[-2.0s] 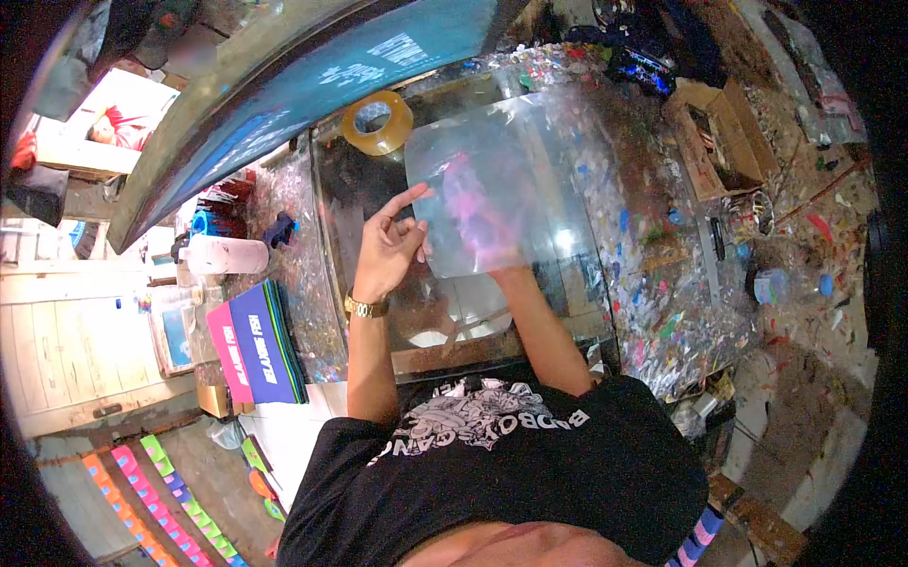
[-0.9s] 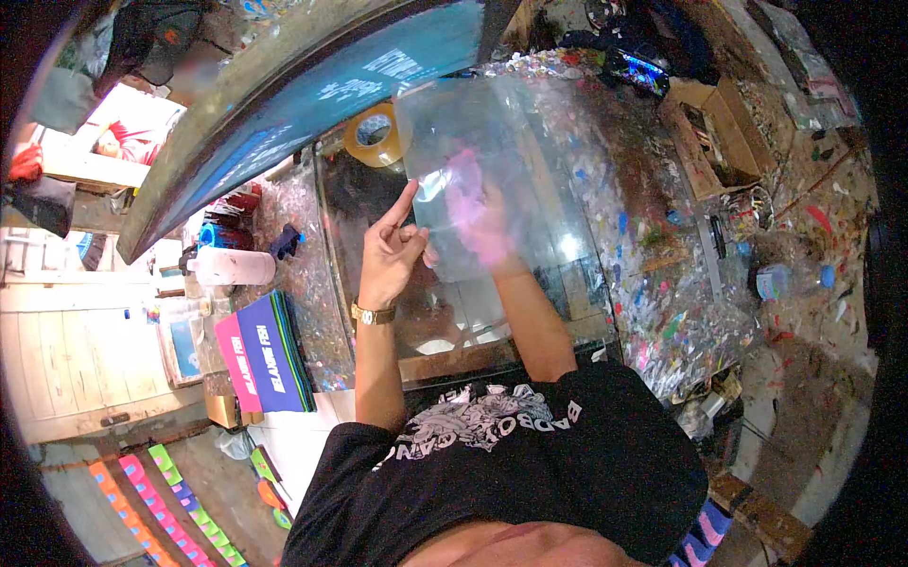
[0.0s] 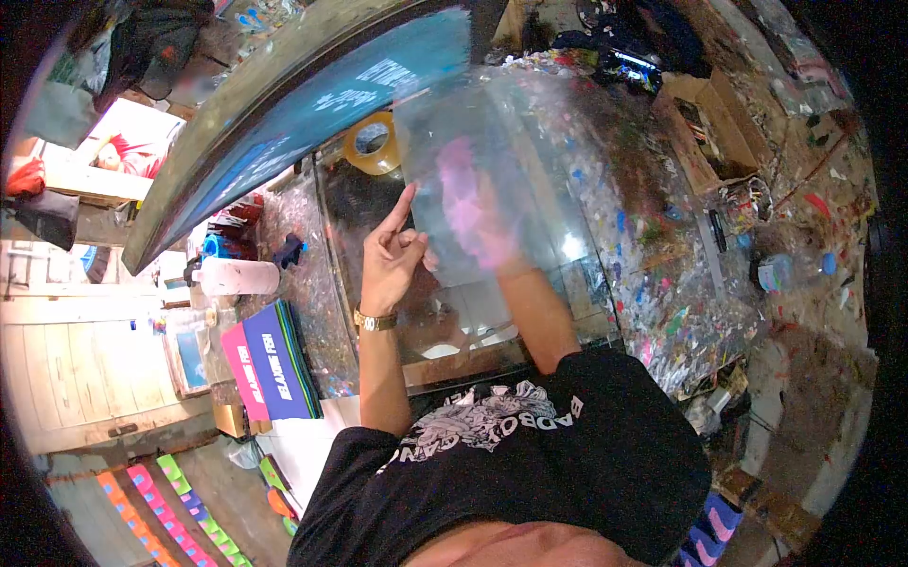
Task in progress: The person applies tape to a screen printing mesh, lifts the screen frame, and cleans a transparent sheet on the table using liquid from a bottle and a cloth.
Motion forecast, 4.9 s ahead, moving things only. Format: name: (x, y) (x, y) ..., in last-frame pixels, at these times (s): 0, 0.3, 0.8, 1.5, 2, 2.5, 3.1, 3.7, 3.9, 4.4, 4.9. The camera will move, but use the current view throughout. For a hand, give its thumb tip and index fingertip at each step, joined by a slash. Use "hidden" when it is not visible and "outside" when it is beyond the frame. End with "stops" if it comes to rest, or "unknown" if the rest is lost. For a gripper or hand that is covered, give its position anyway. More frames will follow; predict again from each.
transparent plastic sheet: (475, 180) (472, 180) (479, 191) (479, 197) (472, 190) (494, 195) (496, 194) (488, 196) (473, 200) (470, 193) (471, 191)
small mauve rag: (463, 191) (462, 194) (475, 219) (506, 288) (534, 278) (664, 250) hidden hidden hidden (685, 252) (685, 252)
blue cloth: hidden hidden hidden hidden hidden hidden (661, 11) (692, 60) (609, 218) (489, 273) (473, 230)
left hand: (425, 237)/(407, 188) (427, 240)/(410, 190) (429, 238)/(408, 190) (428, 242)/(409, 195) (429, 245)/(410, 199) (435, 255)/(424, 219) (435, 248)/(433, 239) (430, 236)/(427, 241) (427, 235)/(422, 240) (419, 226)/(418, 232) (417, 225)/(419, 235)
right hand: (472, 189)/(456, 163) (466, 211)/(458, 191) (491, 207)/(470, 197) (506, 260)/(497, 249) (526, 267)/(517, 255) (666, 242)/(663, 230) (670, 28)/(680, 22) (714, 72)/(714, 63) (657, 200)/(645, 189) (488, 291)/(486, 271) (486, 239)/(474, 232)

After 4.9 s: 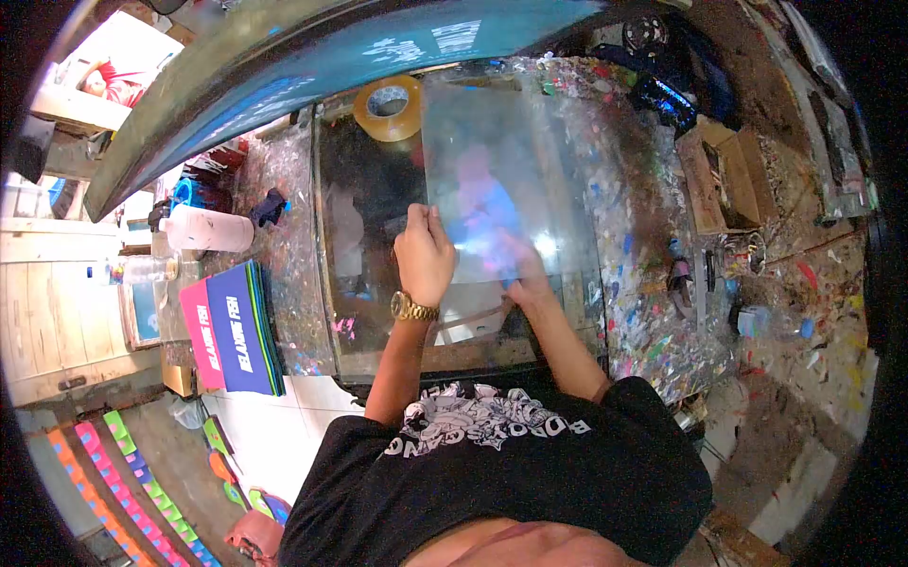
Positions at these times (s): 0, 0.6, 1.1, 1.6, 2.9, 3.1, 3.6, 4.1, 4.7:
transparent plastic sheet: (499, 184) (501, 178) (500, 180) (502, 183) (520, 180) (517, 182) (528, 199) (520, 200) (498, 189)
blue cloth: (487, 224) (485, 246) (492, 252) (514, 247) (488, 200) (474, 226) (503, 242) (474, 338) (529, 208)
right hand: (499, 236)/(486, 226) (471, 249)/(471, 230) (522, 237)/(502, 226) (523, 241)/(510, 237) (531, 187)/(491, 171) (525, 212)/(479, 204) (497, 260)/(489, 240) (490, 326)/(472, 304) (522, 233)/(530, 202)

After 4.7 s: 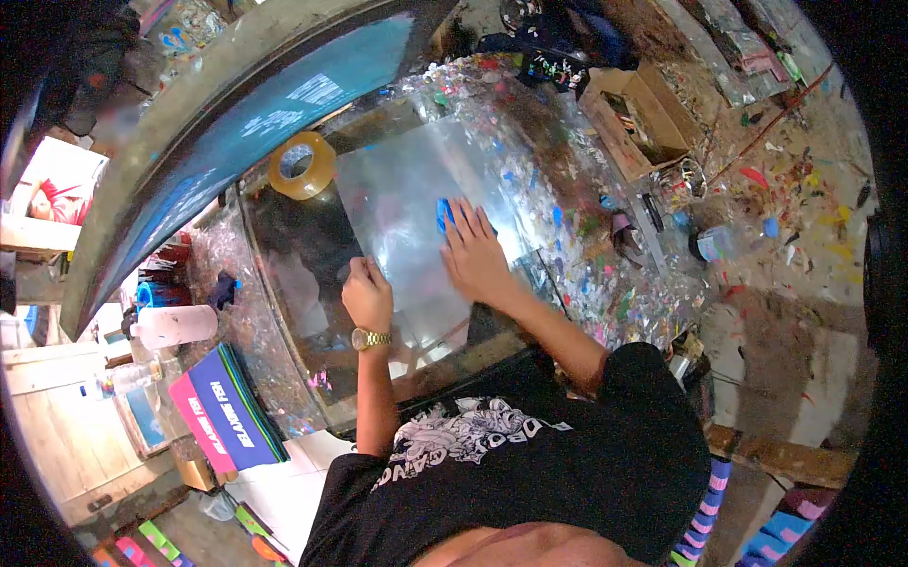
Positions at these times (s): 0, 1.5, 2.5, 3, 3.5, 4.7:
blue cloth: (447, 218) (417, 250) (395, 256) (407, 349) (398, 233) (503, 182)
left hand: (370, 258)/(369, 266) (367, 260)/(366, 267) (369, 258)/(368, 267) (366, 246)/(361, 256) (357, 241)/(361, 253) (366, 251)/(362, 260)
right hand: (448, 243)/(446, 212) (452, 272)/(420, 255) (411, 278)/(387, 252) (446, 351)/(419, 332) (428, 221)/(417, 218) (516, 199)/(504, 177)

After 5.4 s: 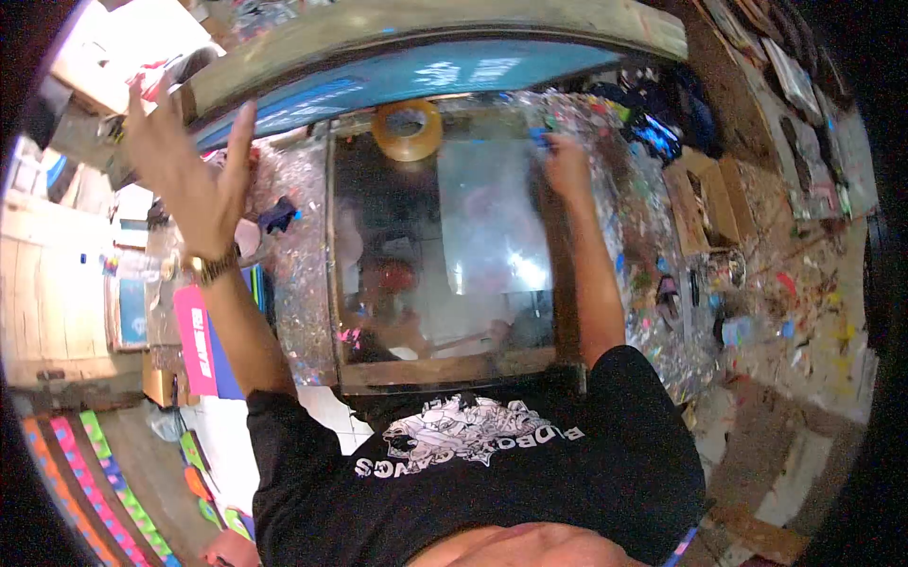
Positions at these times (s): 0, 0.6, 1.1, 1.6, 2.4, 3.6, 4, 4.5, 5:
blue cloth: (542, 142) (591, 130) stops
roll of packing tape: (407, 129) (406, 128) (410, 137) (571, 195) (643, 244) (622, 237) (563, 197) (175, 343) (456, 212)
wooden printing screen with blue mesh: (397, 74) (355, 34) (363, 27) (366, 42) (410, 220) (407, 225) (400, 232) (403, 218) (429, 214)
left hand: (250, 104)/(169, 73) outside outside outside (363, 344)/(342, 325) (379, 345)/(349, 334) (371, 344)/(348, 330) (376, 350)/(361, 333) (366, 352)/(320, 336)
right hand: (544, 152)/(543, 138) (402, 157)/(408, 130) (413, 167)/(427, 146) (581, 222)/(595, 206) (650, 260)/(660, 258) (630, 256)/(640, 248) (582, 223)/(588, 208) (189, 352)/(181, 331) (476, 241)/(484, 212)

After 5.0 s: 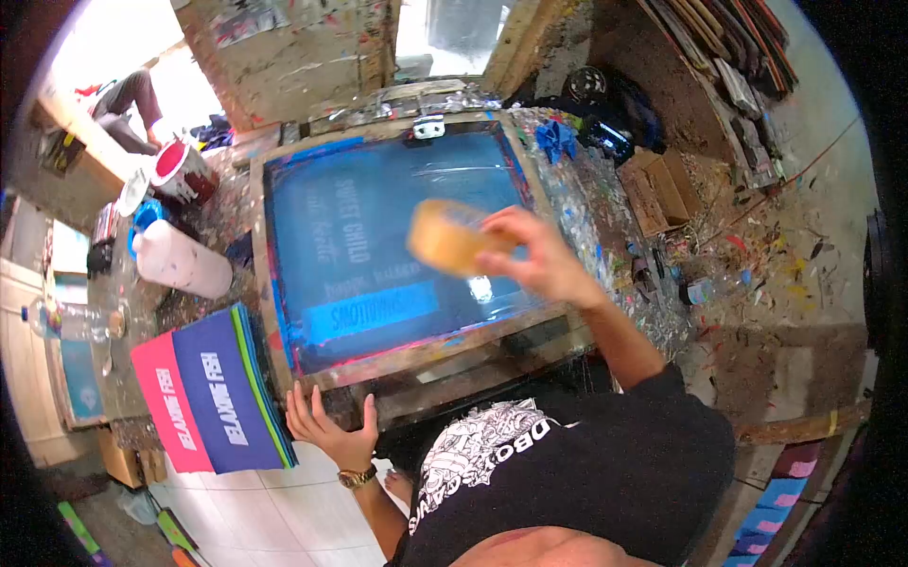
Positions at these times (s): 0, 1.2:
roll of packing tape: (457, 238) (672, 347)
left hand: (367, 394)/(318, 385) (487, 347)/(488, 331)
right hand: (484, 264)/(485, 236) (733, 297)/(743, 306)

